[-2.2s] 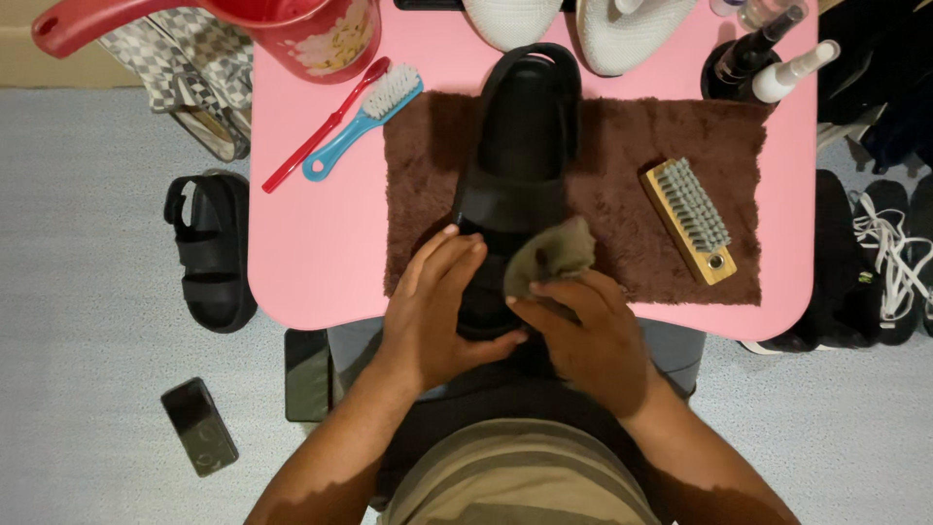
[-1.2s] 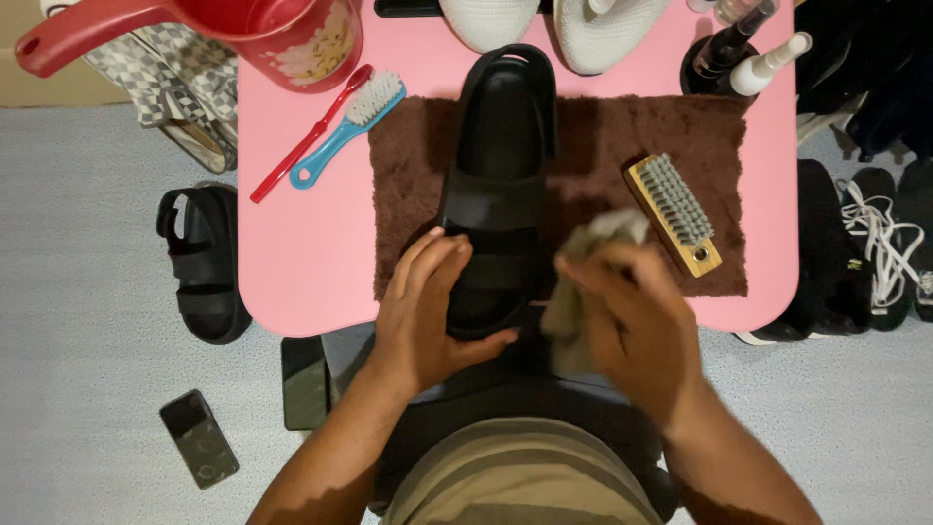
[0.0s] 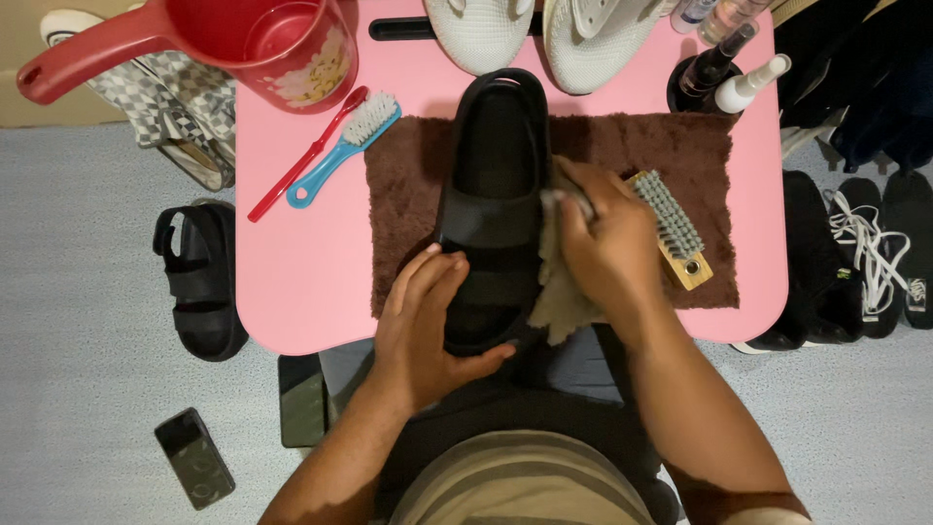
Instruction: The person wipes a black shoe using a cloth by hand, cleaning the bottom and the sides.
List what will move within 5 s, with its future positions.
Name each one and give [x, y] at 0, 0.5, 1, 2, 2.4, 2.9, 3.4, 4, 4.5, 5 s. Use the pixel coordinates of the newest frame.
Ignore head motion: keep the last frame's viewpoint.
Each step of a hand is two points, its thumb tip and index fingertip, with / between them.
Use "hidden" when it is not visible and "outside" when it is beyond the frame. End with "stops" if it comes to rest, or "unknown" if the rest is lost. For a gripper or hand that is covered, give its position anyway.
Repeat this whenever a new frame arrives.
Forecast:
black strapped sandal: [491, 211] [490, 210] [492, 211] [488, 214] [488, 217] [605, 353] [535, 372] [522, 365] stops
grey-beige cloth: [560, 262] [558, 256] [546, 351] [440, 380] [429, 372] [332, 422] [416, 324] [457, 315] [464, 257] [501, 263]
left hand: [513, 347]/[467, 259] [513, 349]/[466, 259] [513, 348]/[463, 265] [436, 393]/[425, 362] [399, 356]/[398, 328] [303, 398]/[257, 383] [424, 333]/[424, 299] [459, 327]/[487, 297] [487, 292]/[491, 270] [514, 296]/[505, 294]
right hand: [561, 190]/[558, 160] [548, 260]/[536, 231] [547, 364]/[526, 329] [491, 355]/[475, 333] [494, 332]/[469, 329] [801, 405]/[794, 288] [548, 284]/[524, 248] [575, 261]/[508, 246] [562, 245]/[497, 238] [567, 247]/[505, 237]

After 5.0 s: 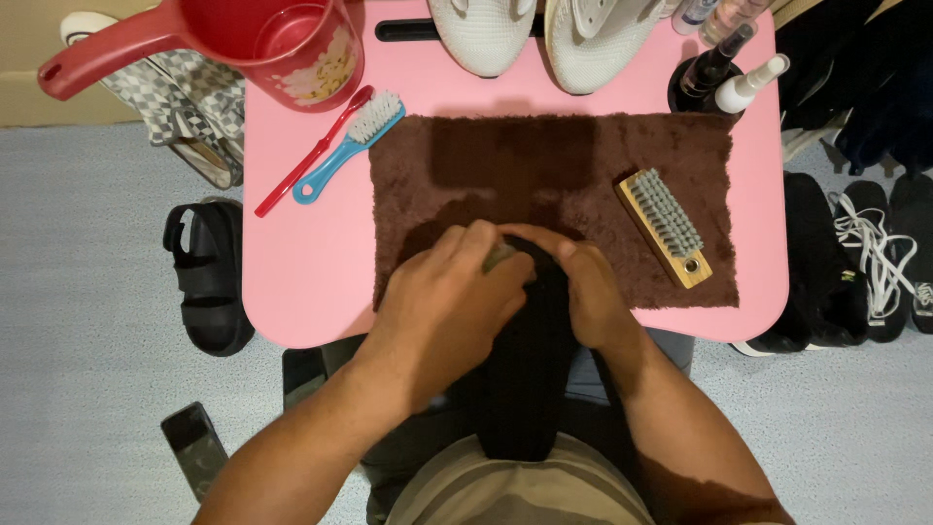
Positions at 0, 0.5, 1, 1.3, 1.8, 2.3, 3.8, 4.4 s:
black strapped sandal: [519, 350] [520, 347] [528, 347] [536, 348] [530, 351] [544, 353] [527, 351] [524, 343]
grey-beige cloth: [499, 255] [476, 284] [493, 334] [512, 317] [506, 296] [531, 314] [468, 359] [466, 309]
left hand: [511, 288]/[502, 286] [480, 297]/[476, 273] [504, 340]/[512, 313] [523, 348]/[517, 315] [509, 333]/[514, 299] [538, 317]/[541, 300] [508, 259]/[555, 245] [448, 264]/[462, 251]
right hand: [563, 240]/[503, 231] [556, 240]/[495, 237] [559, 241]/[500, 234] [557, 242]/[500, 237] [555, 240]/[499, 234] [557, 239]/[500, 232] [558, 243]/[502, 250] [560, 237]/[496, 233]

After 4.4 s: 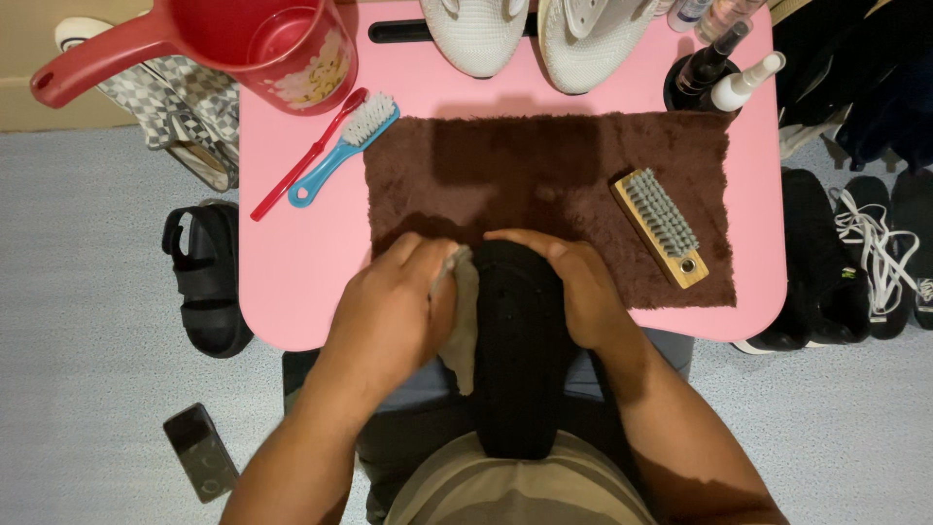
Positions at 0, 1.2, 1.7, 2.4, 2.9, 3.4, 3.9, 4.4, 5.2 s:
black strapped sandal: [519, 347] [513, 350] [512, 317] [517, 330] [514, 337] [511, 348] [511, 344] [510, 324] [512, 346]
grey-beige cloth: [461, 314] [439, 384] [450, 361] [511, 364] [445, 380] [444, 401] [431, 387] [530, 365] [446, 398]
left hand: [442, 269]/[456, 255] [455, 397]/[453, 363] [564, 402]/[564, 399] [505, 403]/[514, 395] [504, 405]/[516, 368] [499, 481]/[498, 469] [481, 438]/[487, 426] [523, 398]/[550, 354] [473, 487]/[469, 493]
right hand: [554, 240]/[491, 236] [538, 253]/[490, 239] [533, 253]/[486, 235] [510, 265]/[488, 238] [512, 260]/[485, 238] stops

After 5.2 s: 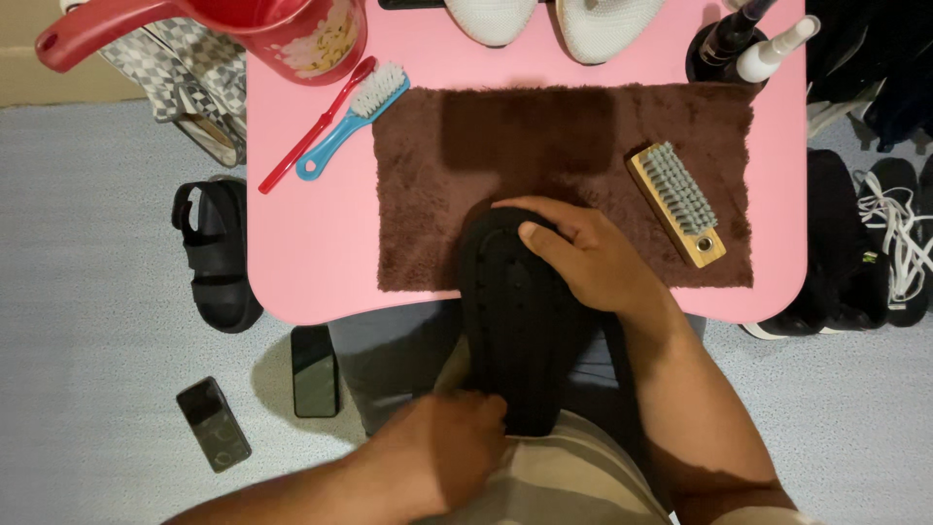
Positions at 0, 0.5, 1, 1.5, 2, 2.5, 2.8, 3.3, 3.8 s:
black strapped sandal: [522, 318] [526, 322] [527, 319] [531, 319] [536, 322] [531, 326] [525, 322] [532, 322] [543, 315]
grey-beige cloth: [453, 370] [463, 271] [481, 278] [486, 248] [498, 243] [495, 266] [493, 281] [489, 304] [438, 314]
left hand: [479, 457]/[475, 463] [497, 285]/[499, 265] [475, 310]/[481, 285] [481, 261]/[478, 249] [510, 277]/[527, 248] [520, 259]/[518, 267] [487, 254]/[484, 235] [488, 305]/[500, 298] [510, 357]/[510, 347]
right hand: [523, 227]/[497, 212] [524, 227]/[496, 210] [522, 228]/[495, 209] [533, 210]/[495, 212] [552, 199]/[496, 206] [555, 203]/[501, 204] [545, 205]/[496, 208] stops

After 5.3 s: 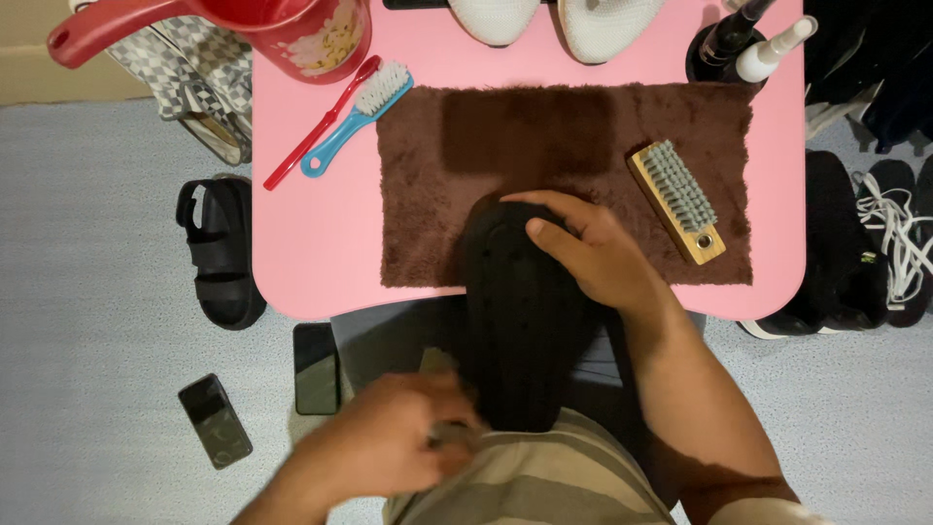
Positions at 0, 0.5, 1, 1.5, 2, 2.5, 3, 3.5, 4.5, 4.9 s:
black strapped sandal: [525, 315] [521, 317] [519, 333] [557, 354] [534, 257] [524, 245] [508, 237] stops
grey-beige cloth: [445, 408] [417, 391] [427, 386] [441, 432] [364, 326] [377, 298] [356, 278] [321, 265] [418, 277] [322, 265]
left hand: [461, 448]/[472, 439] [438, 416]/[437, 395] [494, 460]/[451, 442] [485, 476]/[455, 447] [387, 257]/[389, 226] [398, 213]/[398, 193] [340, 208]/[325, 215] [459, 226]/[454, 225] [412, 249]/[401, 243] [434, 280]/[439, 255]
right hand: [528, 225]/[506, 204] [530, 219]/[508, 200] [528, 234]/[501, 215] [619, 272]/[595, 211] [699, 252]/[703, 214] [531, 324]/[571, 214] [477, 299]/[491, 195] [474, 295]/[487, 197] stops

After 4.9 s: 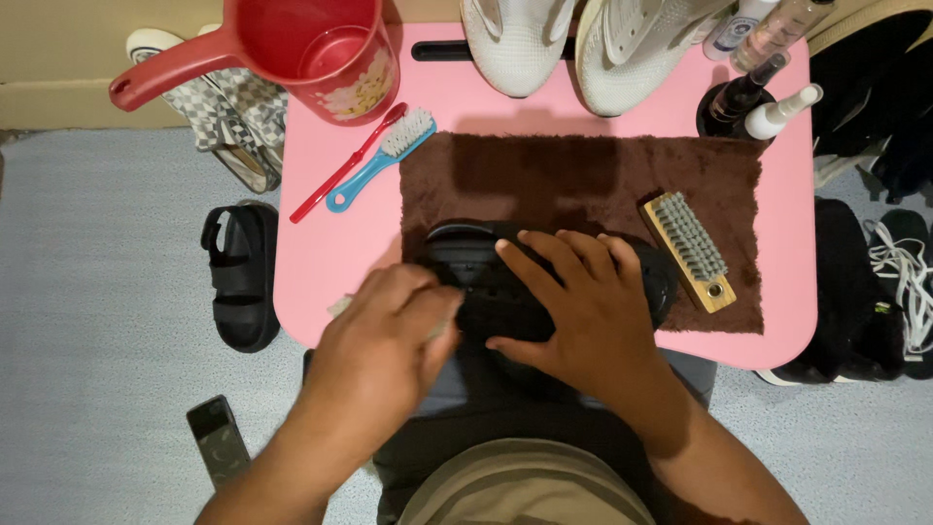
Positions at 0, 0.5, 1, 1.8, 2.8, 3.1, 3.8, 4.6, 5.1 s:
grey-beige cloth: [344, 306] [427, 338] [350, 305] [399, 342] [425, 324] [426, 349] [480, 361] [422, 312] [409, 343]
left hand: [450, 324]/[456, 300] [420, 304]/[409, 291] [451, 310]/[440, 306] [393, 321]/[405, 310] [425, 314]/[423, 297] [447, 350]/[451, 334] [485, 350]/[482, 332] [414, 272]/[418, 242] [383, 314]/[381, 288]
right hand: [486, 343]/[503, 249] [486, 340]/[505, 247] [486, 341]/[503, 250] [485, 344]/[502, 253] [483, 343]/[500, 251] [484, 342]/[501, 250] [495, 346]/[503, 251] [491, 342]/[508, 242] [520, 338]/[539, 202]

